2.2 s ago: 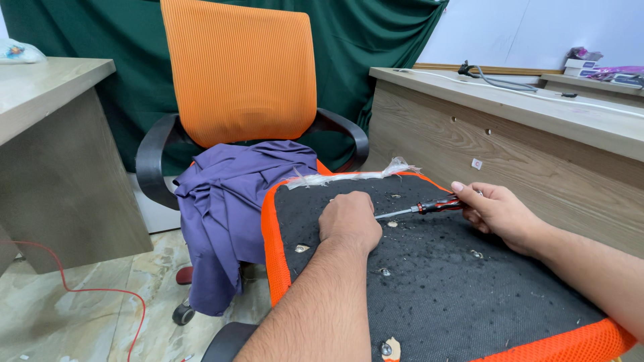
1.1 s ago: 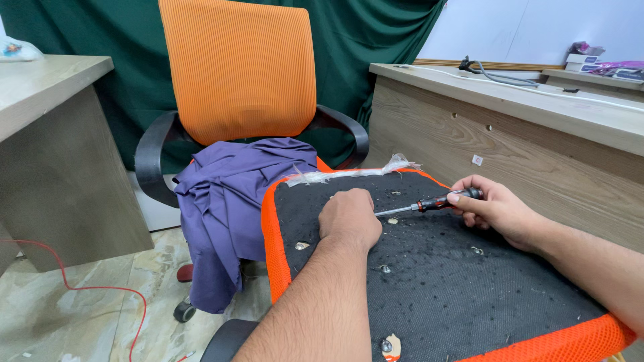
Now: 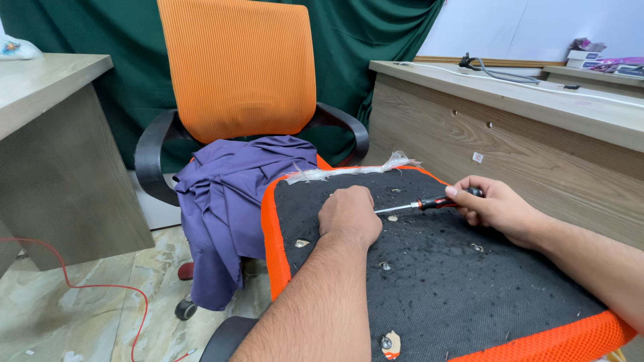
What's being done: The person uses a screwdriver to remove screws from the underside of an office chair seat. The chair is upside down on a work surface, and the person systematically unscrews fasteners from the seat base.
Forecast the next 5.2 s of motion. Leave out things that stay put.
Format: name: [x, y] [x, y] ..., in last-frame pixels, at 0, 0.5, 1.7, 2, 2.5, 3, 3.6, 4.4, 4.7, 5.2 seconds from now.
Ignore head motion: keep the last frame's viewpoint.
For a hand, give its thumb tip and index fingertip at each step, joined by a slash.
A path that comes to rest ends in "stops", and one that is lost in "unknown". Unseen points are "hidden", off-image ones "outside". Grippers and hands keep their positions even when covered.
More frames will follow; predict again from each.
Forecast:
left hand: [367, 219]/[369, 208] [365, 219]/[369, 207] [366, 217]/[367, 209] [365, 217]/[365, 208] [364, 217]/[365, 207] [355, 209]/[354, 204] [363, 215]/[364, 209] stops
right hand: [451, 191]/[452, 201] [449, 189]/[460, 206] [447, 203]/[452, 202] [445, 206]/[450, 201] [448, 194]/[446, 200] [449, 192]/[456, 211] [454, 182]/[459, 200] [463, 185]/[456, 196] [459, 184]/[459, 201] [454, 193]/[454, 193]

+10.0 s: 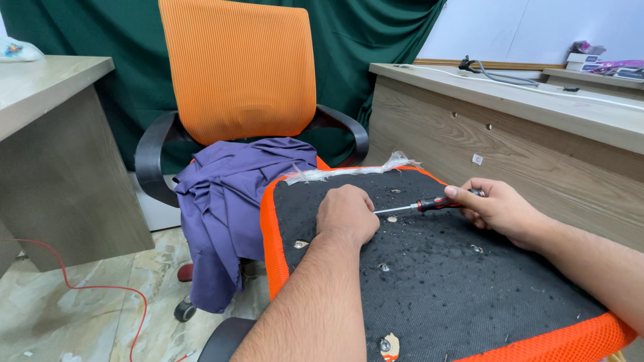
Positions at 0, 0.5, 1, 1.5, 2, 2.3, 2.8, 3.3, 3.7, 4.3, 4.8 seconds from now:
left hand: [365, 220]/[373, 212] [364, 219]/[371, 209] [365, 218]/[373, 211] [363, 216]/[365, 199] [359, 217]/[358, 201] [361, 220]/[366, 204] stops
right hand: [450, 191]/[455, 205] [457, 192]/[454, 202] [453, 188]/[461, 205] [453, 195]/[455, 204] [458, 191]/[455, 200] [460, 183]/[466, 202] [462, 186]/[460, 195] [458, 181]/[462, 204] [462, 187]/[459, 192] [461, 192]/[458, 192] [457, 180]/[461, 201]

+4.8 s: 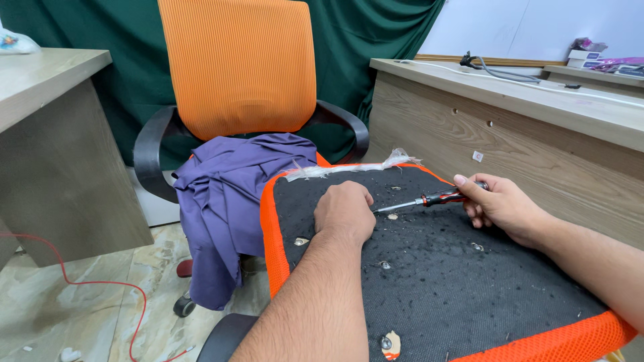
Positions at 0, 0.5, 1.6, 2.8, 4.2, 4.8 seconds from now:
right hand: [457, 178]/[461, 199] [462, 188]/[460, 193] [459, 188]/[458, 191] [455, 182]/[462, 204] [454, 193]/[451, 197] [453, 196]/[452, 202]

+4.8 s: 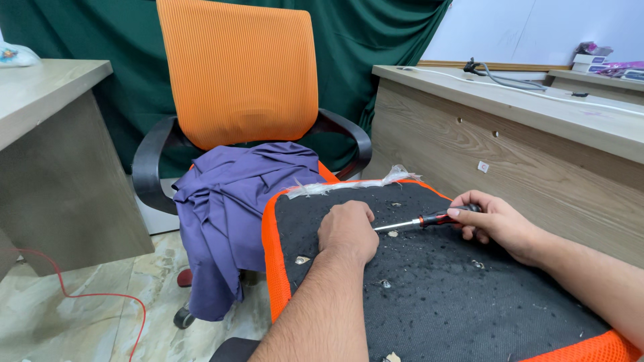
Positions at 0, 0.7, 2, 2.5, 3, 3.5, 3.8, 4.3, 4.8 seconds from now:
right hand: [454, 212]/[453, 217] [454, 202]/[457, 218] [460, 208]/[452, 209] [462, 200]/[457, 208] [466, 200]/[461, 206] [460, 195]/[461, 215] [459, 196]/[462, 217] [462, 201]/[458, 209] [464, 202]/[457, 203]

